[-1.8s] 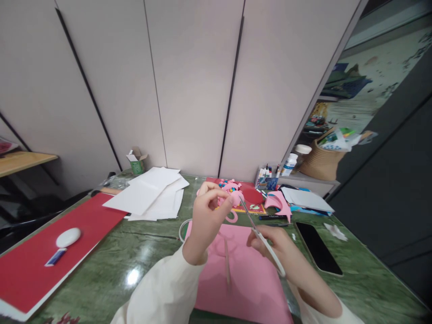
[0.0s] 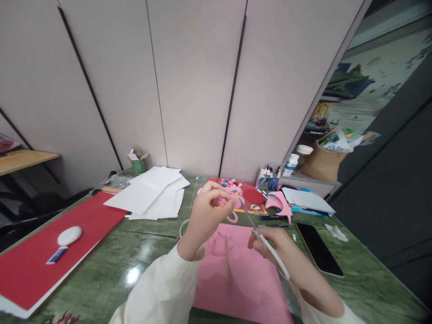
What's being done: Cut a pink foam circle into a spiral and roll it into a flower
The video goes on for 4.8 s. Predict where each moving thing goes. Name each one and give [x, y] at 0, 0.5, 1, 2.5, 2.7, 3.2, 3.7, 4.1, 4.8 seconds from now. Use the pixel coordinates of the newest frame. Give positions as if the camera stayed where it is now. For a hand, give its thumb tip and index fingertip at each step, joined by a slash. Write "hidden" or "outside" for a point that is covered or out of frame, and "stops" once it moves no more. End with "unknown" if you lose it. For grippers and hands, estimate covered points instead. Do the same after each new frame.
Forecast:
pink foam spiral: [234, 202] [234, 203] [231, 203] [223, 241] [223, 240] [226, 243] stops
white-handled scissors: [260, 236] [260, 236] [273, 238] [286, 246] stops
left hand: [235, 199]/[234, 206] [232, 200]/[233, 205] [227, 198]/[227, 203] [225, 243]/[223, 240] [225, 245]/[224, 236] [228, 247]/[223, 237] [226, 244]/[223, 236] [225, 242]/[222, 241] [218, 240]/[215, 233]
right hand: [250, 240]/[259, 253] [250, 241]/[261, 254] [267, 243]/[269, 252] [233, 239]/[233, 236] [230, 243]/[233, 237] [231, 247]/[230, 243] [233, 244]/[233, 247] [241, 235]/[238, 230] [239, 240]/[236, 236]

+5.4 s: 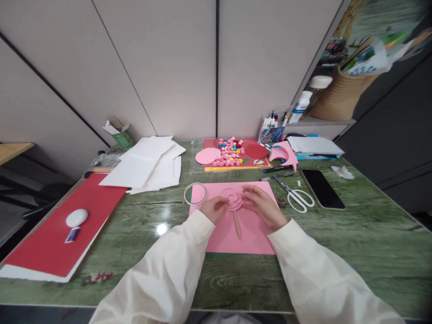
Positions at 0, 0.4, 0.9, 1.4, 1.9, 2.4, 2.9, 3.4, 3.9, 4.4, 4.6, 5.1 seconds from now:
pink foam spiral: [232, 200] [232, 199] [233, 200] [232, 202] [215, 185] [216, 191] [223, 205] [232, 210] [241, 192] [249, 185] [246, 186] [233, 202]
wooden stick tool: [238, 224] [238, 224] [238, 224] [238, 224] [238, 224] [221, 223] [265, 198] [280, 203] stops
left hand: [227, 208]/[230, 201] [228, 214]/[235, 209] [225, 218]/[234, 195] [223, 207]/[231, 198] [217, 193]/[216, 190] [220, 196]/[218, 193] [227, 203]/[228, 197] [230, 199]/[238, 205] [233, 219]/[234, 201] [228, 207]/[228, 197] [235, 204]/[246, 215] [224, 204]/[231, 198]
right hand: [246, 193]/[243, 189] [240, 200]/[240, 191] [243, 198]/[244, 192] [243, 198]/[241, 194] [234, 210]/[234, 210] [222, 228]/[224, 232] [264, 194]/[266, 196] [237, 209]/[235, 192] [250, 191]/[252, 184] [259, 186]/[260, 179] [255, 190]/[254, 180] [246, 197]/[245, 187]

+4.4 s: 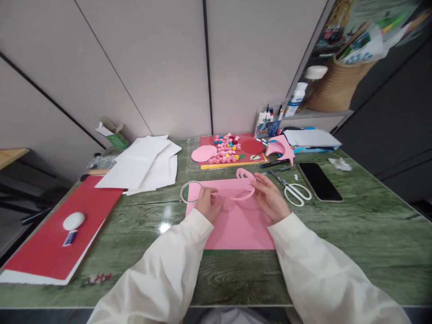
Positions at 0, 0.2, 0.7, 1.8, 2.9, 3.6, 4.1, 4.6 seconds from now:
pink foam spiral: [244, 181] [241, 183] [230, 200] [229, 206] [236, 207] stops
left hand: [224, 204]/[224, 194] [230, 201]/[242, 211] [220, 201]/[227, 195] [227, 209]/[227, 192] [229, 206]/[227, 194] [231, 219]/[232, 201] [201, 202]/[198, 198] [203, 198]/[203, 198]
right hand: [253, 182]/[254, 174] [249, 186]/[249, 176] [241, 194]/[240, 184] [241, 197]/[236, 189] [242, 194]/[238, 192] [269, 210]/[266, 220] [313, 262]/[311, 279] unknown

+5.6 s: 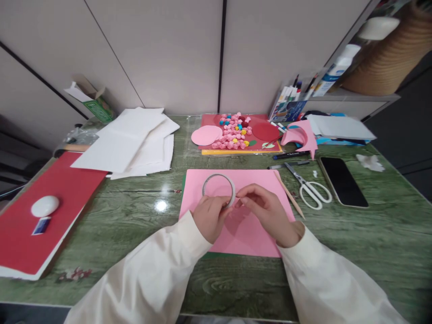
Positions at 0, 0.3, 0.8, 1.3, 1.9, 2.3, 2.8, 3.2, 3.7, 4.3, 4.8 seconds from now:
roll of white tape: [219, 191] [218, 192] [216, 190] [217, 191] [217, 192] [218, 192] [205, 180] [197, 179] [217, 184] [214, 187] [204, 181]
small piece of white tape: hidden hidden hidden hidden hidden [234, 211] [255, 185] [252, 184] [238, 182] [247, 181] [266, 183]
left hand: [230, 208]/[230, 202] [229, 207]/[228, 199] [227, 207]/[228, 198] [228, 206]/[229, 199] [228, 210]/[231, 202] [227, 213]/[233, 206] [215, 194]/[215, 189] [208, 187]/[207, 184] [224, 201]/[226, 193] [223, 202]/[224, 196] [213, 193]/[212, 187]
right hand: [242, 198]/[238, 197] [244, 199]/[234, 189] [243, 200]/[233, 190] [243, 200]/[235, 192] [238, 205]/[238, 207] [239, 209]/[239, 212] [261, 185]/[257, 184] [257, 189]/[254, 184] [237, 202]/[241, 184] [243, 202]/[247, 184] [266, 188]/[264, 186]

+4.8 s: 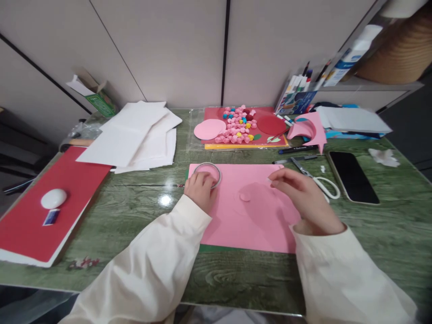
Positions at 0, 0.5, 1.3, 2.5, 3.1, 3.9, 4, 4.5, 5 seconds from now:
small piece of white tape: [271, 178] [237, 202] [236, 199] [252, 198] [247, 209] [247, 209] [247, 209] [247, 207] hidden
left hand: [216, 188]/[215, 182] [236, 204]/[236, 201] [235, 201]/[233, 203] [248, 236]/[244, 206] [250, 238]/[247, 210] [249, 235]/[246, 209] [249, 235]/[247, 209] [250, 233]/[247, 208] [250, 228]/[246, 209]
right hand: [271, 183]/[269, 181] [248, 204]/[239, 204] [246, 195]/[246, 197] [256, 194]/[257, 201] [250, 203]/[250, 207] [252, 204]/[250, 207] [251, 204]/[250, 207] [254, 203]/[249, 204] [266, 225]/[248, 208]

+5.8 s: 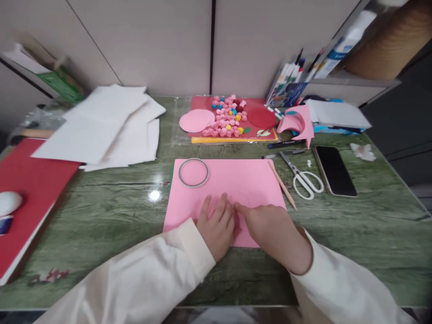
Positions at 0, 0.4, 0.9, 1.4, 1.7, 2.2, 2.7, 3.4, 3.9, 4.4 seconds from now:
pink foam spiral: [242, 202] [242, 202] [242, 202] [242, 202] [234, 199] [240, 215] [239, 214] [237, 215] [238, 218] [237, 219]
left hand: [237, 226]/[237, 208] [226, 210]/[231, 203] [230, 187]/[226, 185] [229, 186]/[227, 184] [227, 189]/[227, 189] [240, 205]/[238, 203] [244, 204]/[239, 201] [237, 195]/[231, 196] [242, 203]/[240, 206] [243, 204]/[242, 208]
right hand: [249, 215]/[238, 207] [251, 229]/[244, 214] [247, 194]/[245, 194] [248, 195]/[245, 195] [246, 193]/[245, 194] [251, 197]/[243, 201] [243, 201]/[243, 200] [248, 199]/[244, 196] [254, 198]/[245, 202] [246, 205]/[244, 201]

